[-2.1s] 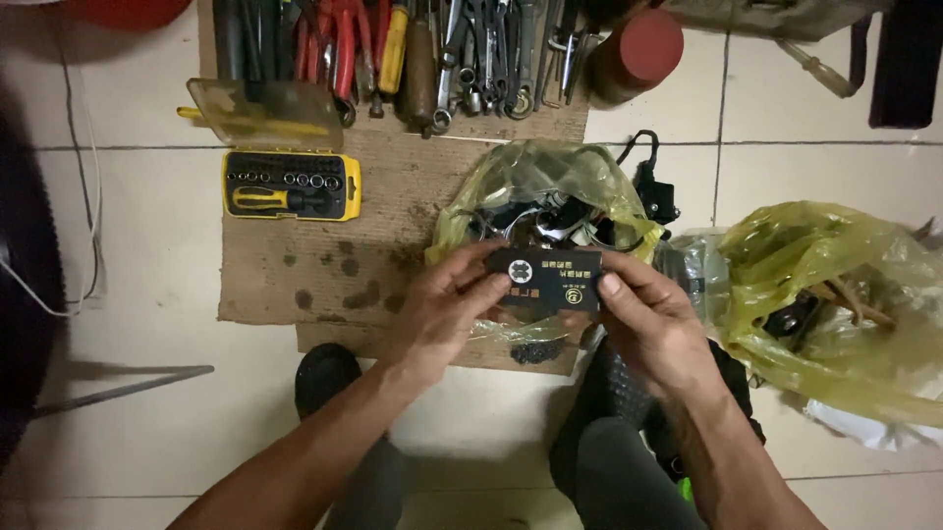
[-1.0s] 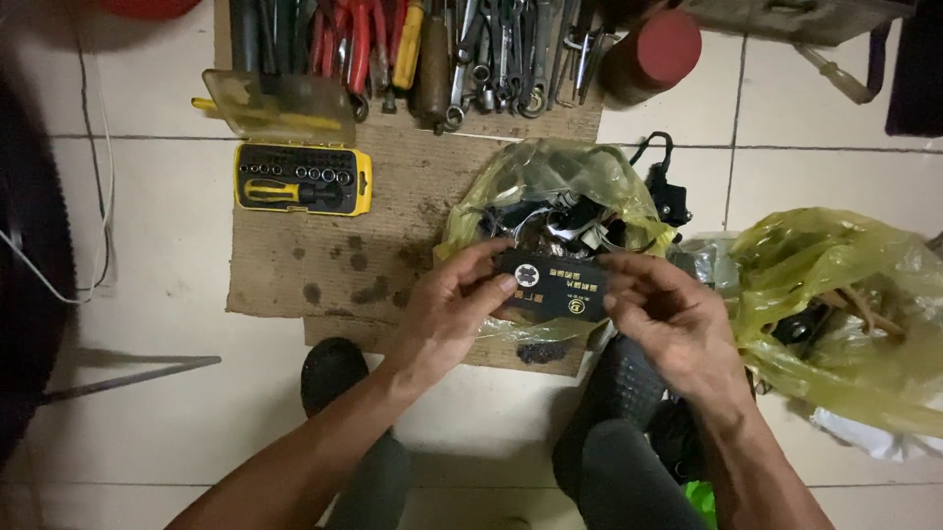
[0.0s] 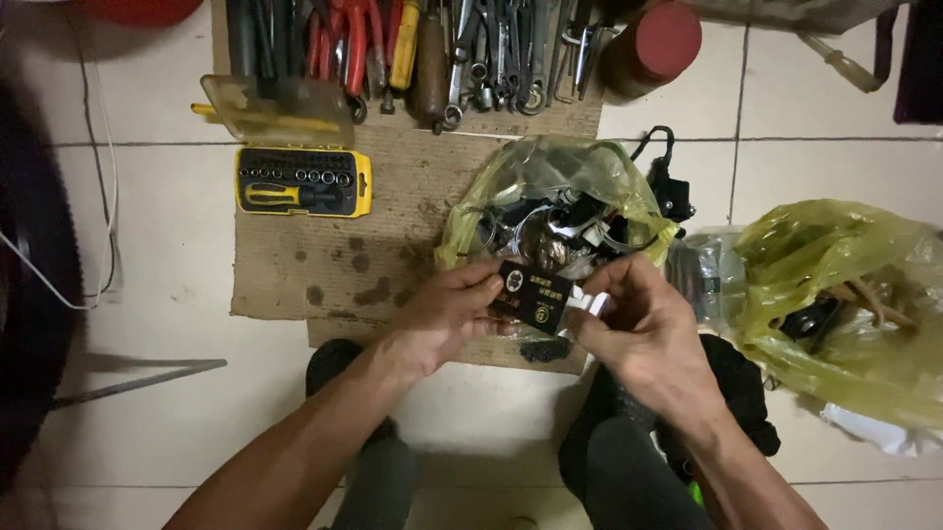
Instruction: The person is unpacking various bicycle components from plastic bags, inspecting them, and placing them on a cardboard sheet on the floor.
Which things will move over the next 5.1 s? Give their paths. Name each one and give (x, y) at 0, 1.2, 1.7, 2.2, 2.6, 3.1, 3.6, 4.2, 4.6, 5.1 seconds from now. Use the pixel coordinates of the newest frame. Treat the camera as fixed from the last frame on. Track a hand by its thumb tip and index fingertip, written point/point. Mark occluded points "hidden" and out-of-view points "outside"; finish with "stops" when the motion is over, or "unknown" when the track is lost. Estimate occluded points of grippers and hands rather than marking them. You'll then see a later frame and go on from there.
small black cardboard box: (536, 297) (525, 271) (533, 281) (547, 319) (556, 324) (601, 264) (574, 255) (619, 242) (617, 245) (606, 246)
left hand: (496, 279)/(509, 264) (563, 321)/(523, 224) (572, 335)/(528, 241) (531, 379)/(546, 264) (534, 378)/(550, 289) (493, 236)/(517, 243) (495, 227)/(545, 236) (523, 272)/(536, 257) (506, 264)/(522, 244) (532, 279)/(530, 255)
right hand: (577, 323)/(590, 293) (562, 319)/(560, 288) (575, 293)/(556, 271) (561, 309)/(558, 261) (558, 307)/(549, 280) (622, 257)/(652, 210) (595, 290)/(658, 239) (644, 257)/(677, 235) (646, 257)/(665, 242) (639, 266)/(665, 237)

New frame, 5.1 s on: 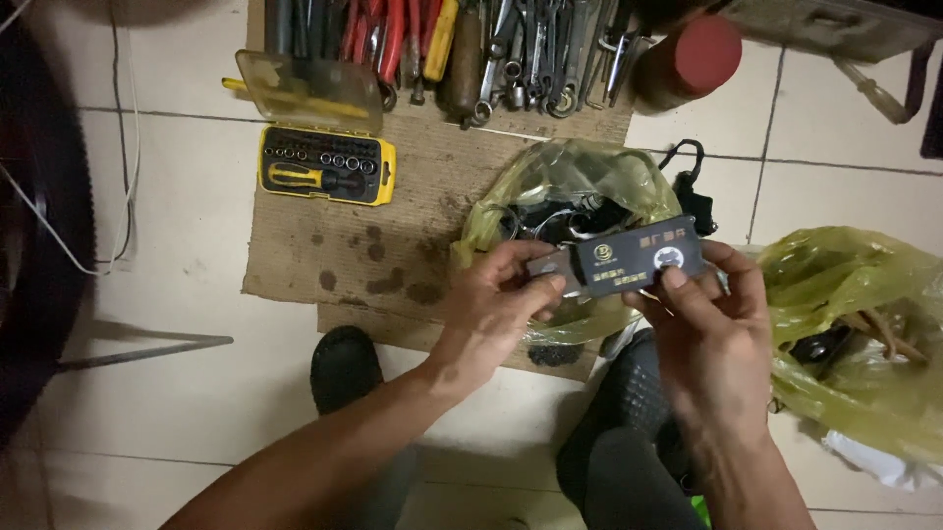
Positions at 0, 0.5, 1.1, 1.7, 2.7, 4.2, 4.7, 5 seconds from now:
small black cardboard box: (638, 256) (561, 306) (576, 321) (636, 288) (618, 286) (604, 291) (607, 289) (615, 289)
dark metal brake pads: (551, 272) (529, 292) (523, 303) (520, 287) (535, 272) (540, 280) (543, 275) (551, 275)
left hand: (559, 282)/(557, 258) (534, 235)/(555, 250) (524, 237)/(556, 264) (530, 249)/(544, 254) (533, 284)/(540, 249) (526, 287)/(535, 251) (531, 293)/(542, 250) (519, 285)/(544, 256)
right hand: (670, 278)/(700, 251) (553, 349)/(584, 273) (576, 380)/(606, 283) (666, 327)/(675, 263) (640, 325)/(664, 265) (613, 322)/(648, 260) (622, 320)/(648, 261) (629, 319)/(655, 258)

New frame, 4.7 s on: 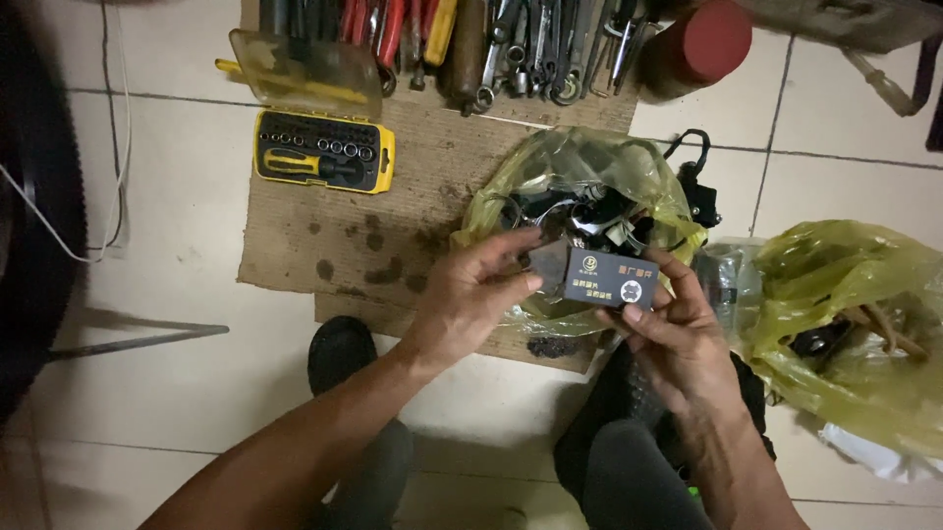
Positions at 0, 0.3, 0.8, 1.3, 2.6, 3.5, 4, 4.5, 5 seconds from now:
left hand: (534, 284)/(545, 240) (521, 276)/(548, 246) (523, 258)/(544, 215) (520, 263)/(537, 215) (513, 268)/(526, 238) (514, 268)/(537, 235) (525, 302)/(543, 243) (534, 299)/(536, 245) (510, 279)/(533, 236)

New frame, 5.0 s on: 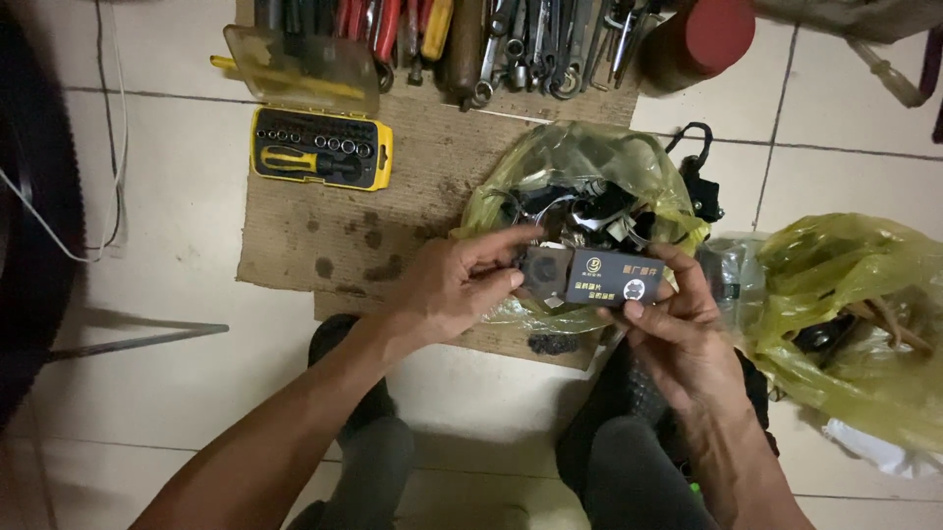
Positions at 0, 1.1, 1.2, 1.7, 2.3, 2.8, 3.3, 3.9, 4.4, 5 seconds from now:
small black cardboard box: (614, 278) (612, 282) (613, 282) (616, 282) (623, 277) (628, 277) (623, 276) (644, 273) (630, 275) (619, 276)
dark metal brake pads: (544, 271) (541, 279) (542, 279) (543, 278) (547, 275) (550, 263) (552, 273) (555, 256) (570, 274) (549, 273)
left hand: (510, 277)/(533, 233) (511, 287)/(531, 250) (517, 290)/(532, 249) (517, 300)/(531, 250) (516, 293)/(531, 248) (513, 286)/(526, 244) (549, 313)/(544, 257) (532, 275)/(534, 244) (549, 286)/(553, 263) (529, 282)/(535, 259)
right hand: (628, 307)/(656, 244) (631, 319)/(655, 246) (632, 317)/(655, 248) (632, 317)/(654, 247) (636, 312)/(664, 235) (643, 314)/(662, 238) (641, 312)/(663, 243) (676, 300)/(674, 229) (654, 304)/(664, 230) (646, 308)/(656, 233)

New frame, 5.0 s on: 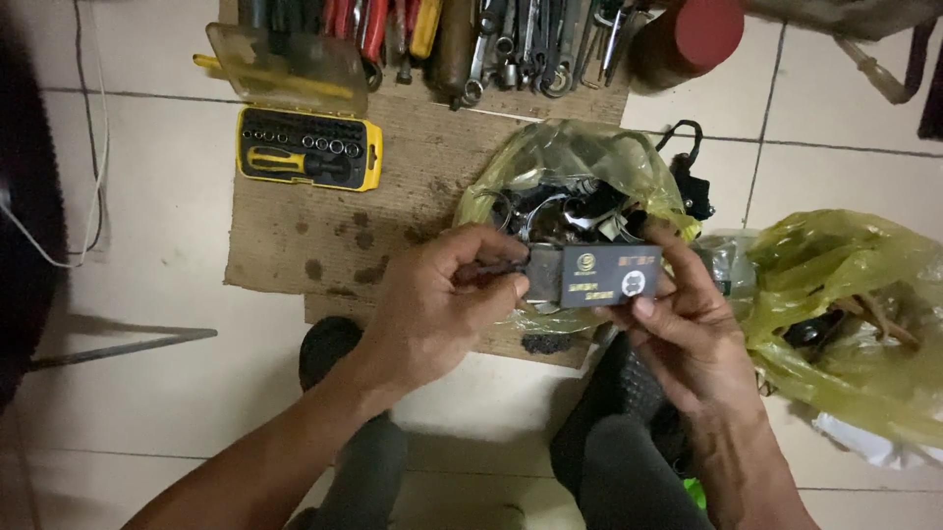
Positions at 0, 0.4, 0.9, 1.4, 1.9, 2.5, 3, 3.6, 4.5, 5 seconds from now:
small black cardboard box: (610, 275) (598, 285) (604, 281) (597, 282) (603, 283) (621, 303) (633, 302) (644, 325) (799, 436) (799, 436)
yellow plastic bag of bicycle parts: (572, 209) (572, 209) (572, 209) (572, 209) (572, 209) (572, 209) (572, 209) (572, 209) (581, 226) (583, 224)
left hand: (520, 283)/(526, 260) (530, 300)/(540, 269) (528, 283)/(530, 276) (543, 288)/(539, 272) (554, 306)/(558, 266) (585, 312)/(587, 265) (560, 291)/(549, 259) (585, 323)/(572, 291) (531, 314)/(531, 289) (539, 348)/(541, 336)
right hand: (638, 307)/(646, 231) (624, 312)/(635, 241) (623, 309)/(634, 240) (619, 311)/(627, 239) (623, 311)/(624, 244) (623, 311)/(614, 249) (615, 328)/(627, 268) (607, 349)/(638, 284) (770, 413)/(804, 399) (577, 292)/(561, 257)

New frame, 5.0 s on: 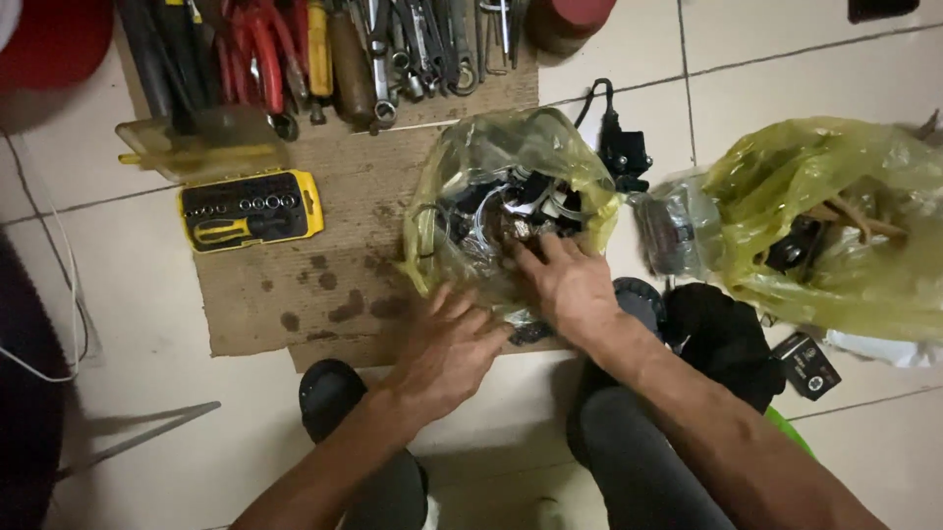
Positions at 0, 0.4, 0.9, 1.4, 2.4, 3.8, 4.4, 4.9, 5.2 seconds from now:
stained clear plastic bag with a part: (513, 236) (512, 235) (518, 249) (496, 289) (506, 339) (450, 359) (386, 336) (358, 315) (358, 317)
yellow plastic bag of bicycle parts: (511, 215) (505, 218) (488, 218) (488, 218) (488, 218) (484, 215) (499, 208) (490, 211) (490, 211)
black and silver brake lever: hidden hidden hidden hidden (477, 217) (477, 217) (477, 217) (461, 247) (483, 248)
left hand: (505, 346)/(506, 334) (494, 351)/(495, 330) (493, 300)/(484, 276) (490, 274)/(484, 276) (508, 301)/(492, 264) (454, 313)/(436, 289) (368, 293)/(357, 275) (329, 282)/(322, 272) (331, 281)/(321, 266)
right hand: (543, 278)/(516, 248) (546, 263)/(546, 264) (562, 273)/(561, 262) (501, 373)/(498, 383) (511, 302)/(522, 278) (558, 252)/(547, 222) (554, 221)/(526, 179) (514, 261)/(527, 226) (542, 258)/(562, 236)

